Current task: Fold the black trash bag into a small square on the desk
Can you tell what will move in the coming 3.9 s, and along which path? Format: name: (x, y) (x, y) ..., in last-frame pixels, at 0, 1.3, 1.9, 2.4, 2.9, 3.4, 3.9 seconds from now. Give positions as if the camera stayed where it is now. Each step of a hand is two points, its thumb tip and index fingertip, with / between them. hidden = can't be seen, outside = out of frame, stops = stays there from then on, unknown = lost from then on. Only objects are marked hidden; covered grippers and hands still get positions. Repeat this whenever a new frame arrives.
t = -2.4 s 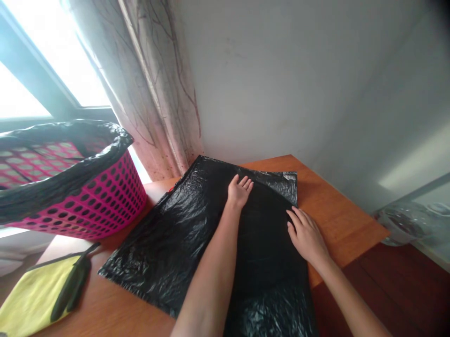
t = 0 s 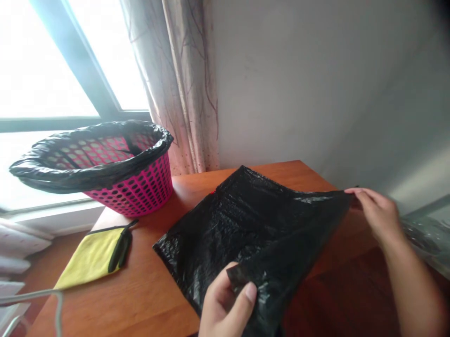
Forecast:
black trash bag: (250, 234) (234, 238) (232, 238) (236, 237) (231, 238) (228, 235) (226, 237)
left hand: (250, 287)/(252, 279) (173, 246)/(174, 236) (178, 245)/(178, 226) (212, 258)/(213, 228) (202, 256)/(204, 234) (201, 247)/(211, 240) (197, 251)/(210, 248)
right hand: (355, 190)/(344, 192) (267, 174)/(267, 171) (256, 174)/(255, 168) (246, 184)/(248, 177) (249, 181)/(250, 173) (265, 238)/(254, 234) (261, 250)/(254, 252)

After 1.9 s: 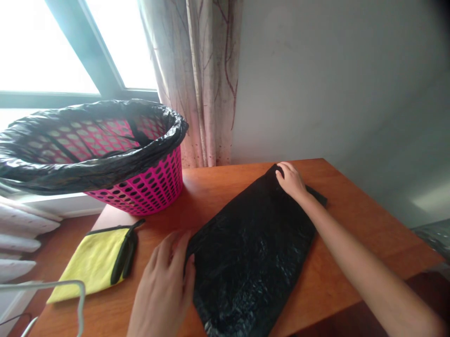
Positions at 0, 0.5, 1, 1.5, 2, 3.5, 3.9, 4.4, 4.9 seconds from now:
black trash bag: (253, 247) (254, 243) (249, 245) (250, 245) (248, 247) (226, 218) (228, 223) stops
left hand: (193, 257)/(192, 233) (230, 270)/(231, 234) (219, 267)/(220, 239) (219, 259)/(230, 249) (214, 263)/(229, 259) (172, 267)/(164, 265) (160, 270)/(152, 257) (163, 267)/(159, 244) (200, 262)/(202, 232)
right hand: (278, 171)/(276, 164) (265, 182)/(265, 174) (269, 179)/(269, 169) (296, 253)/(281, 247) (291, 268)/(281, 268) (299, 187)/(293, 186) (298, 192)/(296, 188) (290, 189)/(286, 180) (272, 196)/(269, 185)

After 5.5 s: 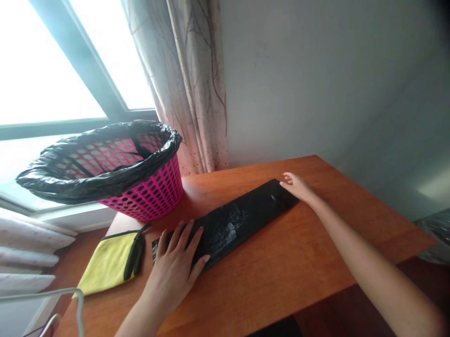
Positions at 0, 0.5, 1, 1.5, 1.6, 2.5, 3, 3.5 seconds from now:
black trash bag: (229, 225) (224, 225) (237, 215) (236, 218) (228, 230) (216, 250) (194, 272) (166, 272)
left hand: (205, 256)/(203, 231) (237, 233)/(242, 221) (248, 232)/(249, 219) (234, 245)/(236, 227) (212, 268)/(215, 249) (200, 266)/(209, 250) (202, 323)/(206, 284) (180, 322)/(179, 285)
right hand: (280, 183)/(281, 176) (280, 190)/(282, 194) (286, 173)/(284, 168) (258, 180)/(246, 173) (248, 191)/(235, 188) (233, 228)/(230, 212) (191, 240)/(181, 228) (174, 260)/(171, 238)

